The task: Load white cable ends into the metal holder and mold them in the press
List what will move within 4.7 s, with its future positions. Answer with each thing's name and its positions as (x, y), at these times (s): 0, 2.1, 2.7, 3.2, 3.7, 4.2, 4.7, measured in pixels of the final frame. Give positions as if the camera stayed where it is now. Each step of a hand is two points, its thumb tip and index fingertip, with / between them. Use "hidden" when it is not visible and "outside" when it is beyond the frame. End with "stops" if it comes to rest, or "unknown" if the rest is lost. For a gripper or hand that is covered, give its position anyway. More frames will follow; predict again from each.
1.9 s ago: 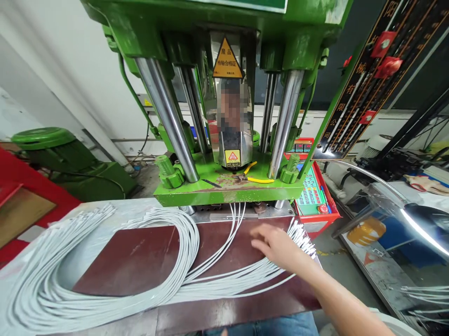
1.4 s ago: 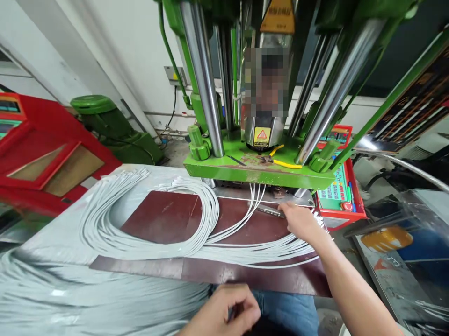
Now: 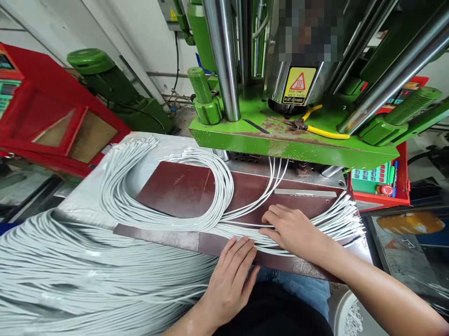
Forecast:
bunch of four white cables: hidden (292, 223) (320, 209) (314, 209) (311, 218) stops
left hand: (252, 268)/(260, 251) (258, 228)/(251, 233) (312, 236)/(295, 247) (313, 231)/(303, 240) (313, 237)/(303, 246) stops
right hand: (261, 230)/(267, 226) (344, 218)/(339, 224) (330, 248)/(324, 241) (293, 245)/(294, 243) (286, 255)/(289, 267) (273, 260)/(281, 265) (277, 263)/(280, 256)

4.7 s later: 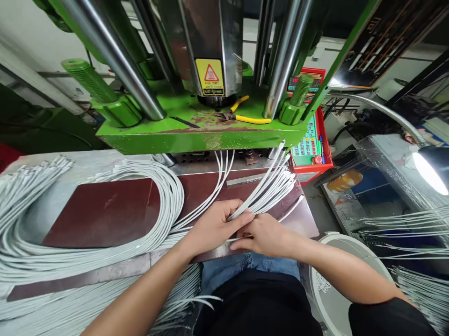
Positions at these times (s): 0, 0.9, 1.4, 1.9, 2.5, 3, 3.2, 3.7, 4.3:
flat metal holder bar: (247, 179) (247, 179) (247, 179) (247, 179) (256, 174) (279, 193) (278, 195) (277, 197) (272, 194)
bunch of four white cables: (250, 199) (259, 219) (270, 228) (274, 243) (266, 237) (272, 240) (269, 240) stops
left hand: (253, 213)/(247, 225) (253, 235)/(249, 255) (279, 232)/(282, 249) (282, 217)/(285, 226) (276, 222)/(277, 227) (284, 224)/(281, 239) (283, 223)/(279, 238) (279, 222)/(274, 237) (283, 224)/(277, 240)
right hand: (235, 248)/(240, 241) (282, 207)/(254, 192) (282, 172)/(262, 168) (258, 199)/(248, 209) (260, 180)/(263, 175) (276, 186)/(265, 181) (274, 187)/(262, 180) (273, 190)/(261, 183) (273, 193)/(261, 186)

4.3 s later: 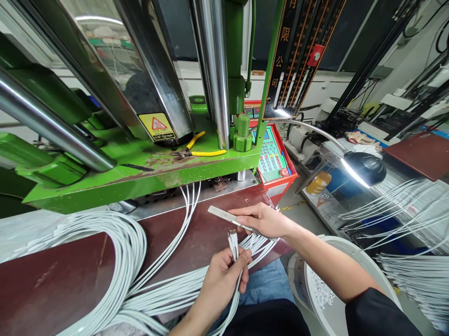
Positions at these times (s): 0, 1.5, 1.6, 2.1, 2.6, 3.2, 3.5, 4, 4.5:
left hand: (251, 249)/(249, 267) (237, 241)/(241, 252) (239, 242)/(240, 255) (243, 242)/(236, 258) (243, 241)/(235, 255) (226, 239)/(233, 249) (225, 240)/(234, 246) (225, 239)/(232, 247) (223, 234)/(229, 243)
right hand: (236, 220)/(227, 213) (243, 219)/(232, 213) (244, 218)/(233, 211) (242, 221)/(231, 215) (240, 224)/(230, 215) (245, 217)/(233, 212) (242, 219)/(231, 213) (240, 220)/(228, 215) (236, 218)/(224, 211)

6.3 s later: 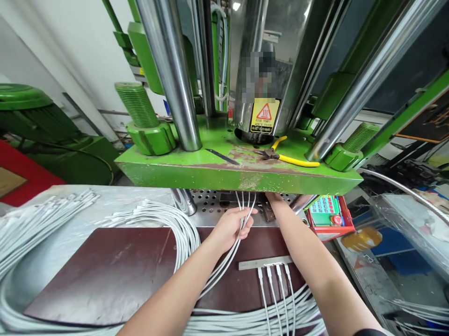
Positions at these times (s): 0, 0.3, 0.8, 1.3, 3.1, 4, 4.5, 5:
flat metal holder bar: hidden hidden (271, 265) (280, 288) (310, 296) (279, 252) (280, 212) (254, 237)
bunch of four white cables: (242, 224) (246, 232) outside outside outside outside outside (251, 314)
white plastic molding runner: hidden hidden (274, 273) (291, 298) hidden hidden hidden hidden
left hand: (252, 210)/(257, 211) (255, 218)/(260, 218) (245, 255)/(253, 255) (266, 275)/(270, 278) (295, 274)/(296, 283) (300, 312)/outside outside unknown

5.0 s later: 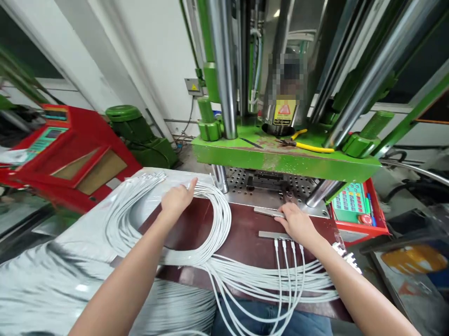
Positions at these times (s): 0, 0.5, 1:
flat metal holder bar: (279, 236) (282, 233) (291, 217)
bunch of four white cables: (290, 278) (296, 278) (316, 275)
bunch of four white cables: (261, 230) (229, 199) (229, 199)
right hand: (277, 215)/(280, 211) (295, 225)/(294, 221) (298, 228)/(288, 218)

